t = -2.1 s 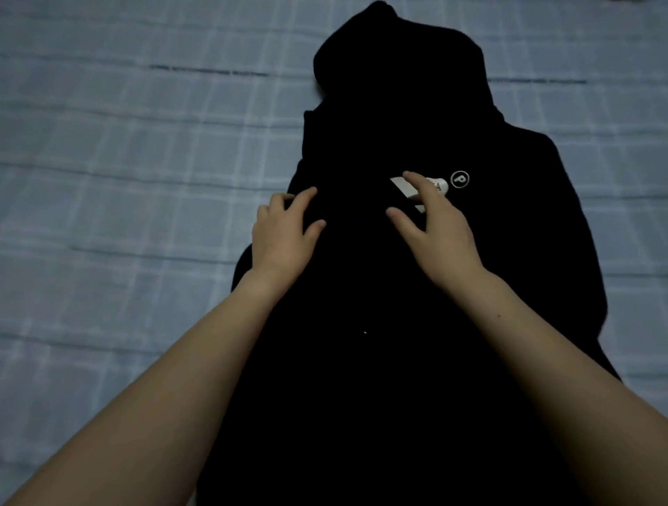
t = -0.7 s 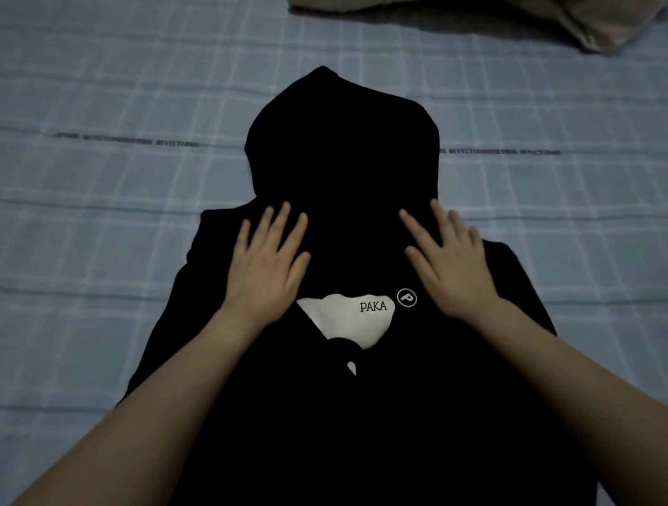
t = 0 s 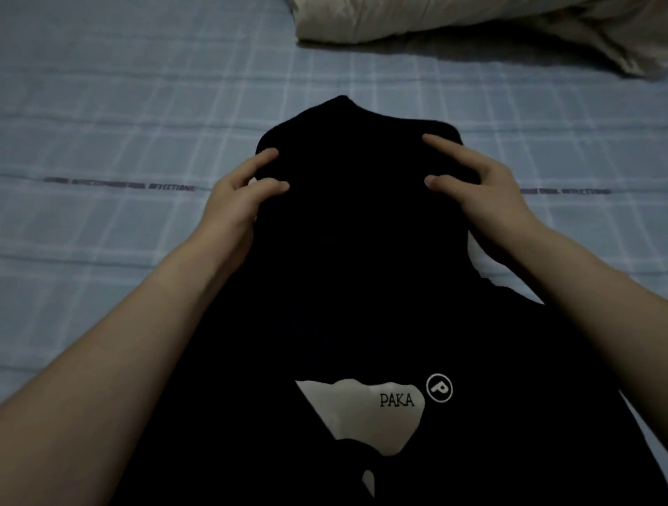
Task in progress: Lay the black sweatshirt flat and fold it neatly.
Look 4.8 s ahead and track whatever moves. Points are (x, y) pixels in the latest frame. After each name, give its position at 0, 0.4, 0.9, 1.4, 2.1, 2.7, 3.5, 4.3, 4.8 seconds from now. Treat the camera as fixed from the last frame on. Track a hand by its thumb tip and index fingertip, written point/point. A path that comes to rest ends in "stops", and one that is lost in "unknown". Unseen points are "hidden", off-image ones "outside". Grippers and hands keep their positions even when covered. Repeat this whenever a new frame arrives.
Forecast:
black hooded sweatshirt: (365, 376) (384, 447) outside outside outside outside outside outside outside
left hand: (283, 190)/(283, 155) (256, 388)/(266, 265) (263, 429)/(259, 352) outside/(207, 453) outside outside unknown
right hand: (428, 184)/(421, 139) (555, 363)/(585, 232) (556, 397)/(543, 336) outside/(577, 488) outside outside unknown

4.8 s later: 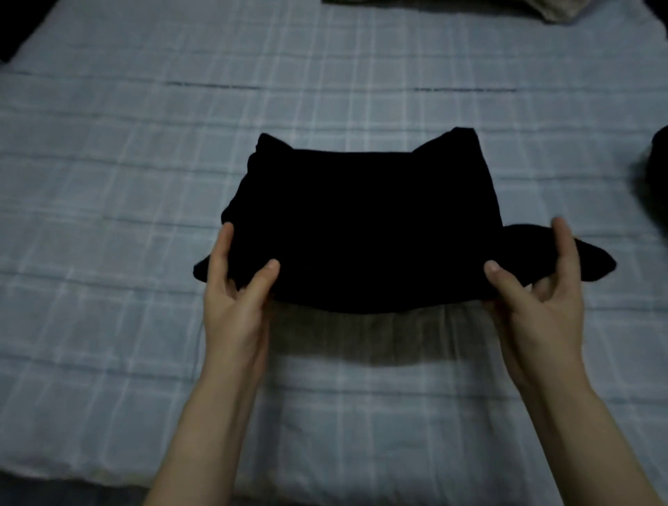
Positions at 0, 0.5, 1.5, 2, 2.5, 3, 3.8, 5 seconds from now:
black hooded sweatshirt: (376, 235) (370, 200) (360, 196) (360, 196) (360, 196) (360, 196) (360, 196) (370, 167)
left hand: (272, 265)/(232, 227) (319, 148)/(295, 123) (346, 173)/(337, 161) (287, 180)/(290, 162) (282, 163)/(285, 142) (344, 184)/(340, 166) (262, 209)/(254, 186) (303, 151)/(304, 104)
right hand: (490, 265)/(555, 220) (432, 156)/(462, 120) (356, 173)/(356, 155) (361, 173)/(359, 155) (361, 174)/(360, 157) (380, 159)/(381, 147) (348, 175)/(355, 151) (368, 168)/(366, 145)

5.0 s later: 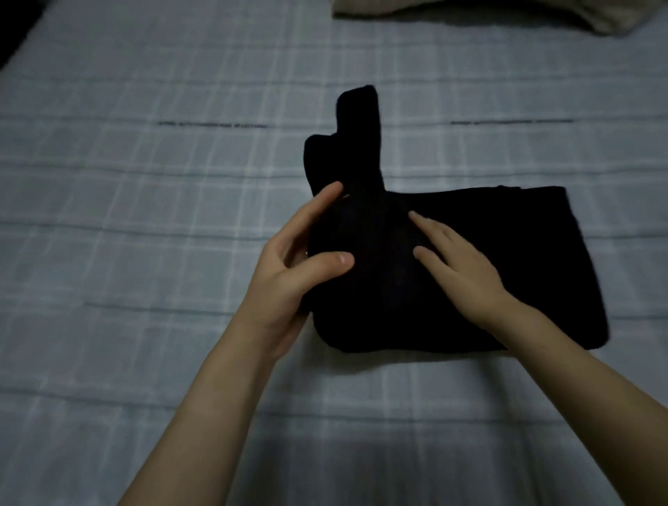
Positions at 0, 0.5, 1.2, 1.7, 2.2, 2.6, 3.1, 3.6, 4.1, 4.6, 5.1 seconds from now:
black hooded sweatshirt: (428, 261) (500, 251) (494, 253) (501, 261) (515, 263) (563, 264) (541, 259) (541, 259) (583, 261) hidden hidden
left hand: (348, 265)/(346, 194) (613, 282)/(609, 205) (610, 321)/(608, 245) (596, 232)/(589, 174) (558, 247)/(509, 197) (612, 256)/(570, 203) (537, 227)/(526, 190) (555, 251)/(522, 216) (570, 255)/(506, 198) unknown
right hand: (417, 248)/(411, 213) (581, 300)/(588, 261) (599, 283)/(593, 257) (595, 293)/(603, 265) (628, 256)/(605, 247) outside (568, 244)/(566, 212) (568, 257)/(563, 226) (608, 271)/(611, 236) unknown

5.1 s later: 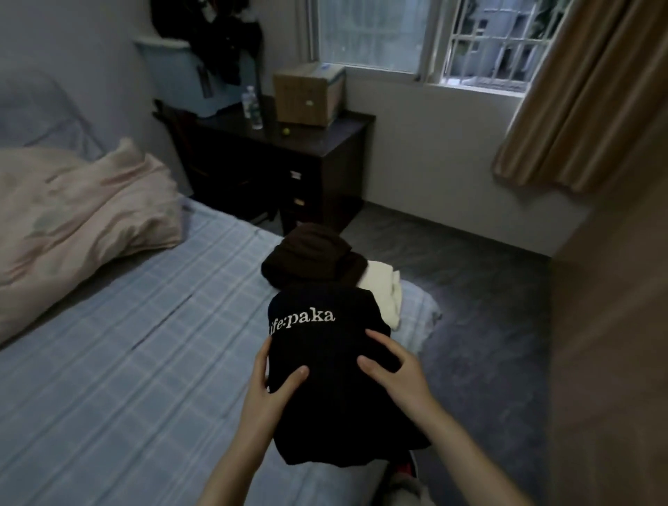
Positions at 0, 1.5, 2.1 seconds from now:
black hooded sweatshirt: (336, 376) (389, 273) (382, 281)
left hand: (307, 367)/(276, 330) (383, 266)/(365, 252) (371, 284)/(353, 279)
right hand: (357, 359)/(363, 331) (403, 280)/(408, 272) (377, 272)/(372, 262)

